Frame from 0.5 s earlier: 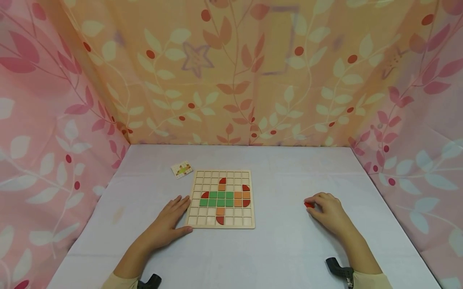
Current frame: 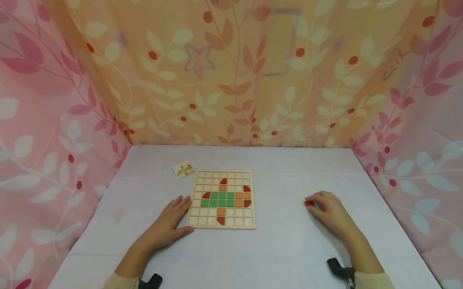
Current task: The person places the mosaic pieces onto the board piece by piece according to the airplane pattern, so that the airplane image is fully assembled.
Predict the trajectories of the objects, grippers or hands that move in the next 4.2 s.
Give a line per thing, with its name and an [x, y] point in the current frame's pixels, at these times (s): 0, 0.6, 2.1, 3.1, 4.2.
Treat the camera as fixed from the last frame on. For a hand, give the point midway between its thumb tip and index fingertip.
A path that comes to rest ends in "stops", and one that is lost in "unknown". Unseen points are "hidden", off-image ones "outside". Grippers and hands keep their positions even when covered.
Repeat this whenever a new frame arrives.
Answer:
red quarter-circle mosaic piece: [309, 204] [301, 196] [229, 183] [200, 196] [196, 202]
right hand: [308, 205] [300, 197] [226, 187] [195, 200] [192, 204]

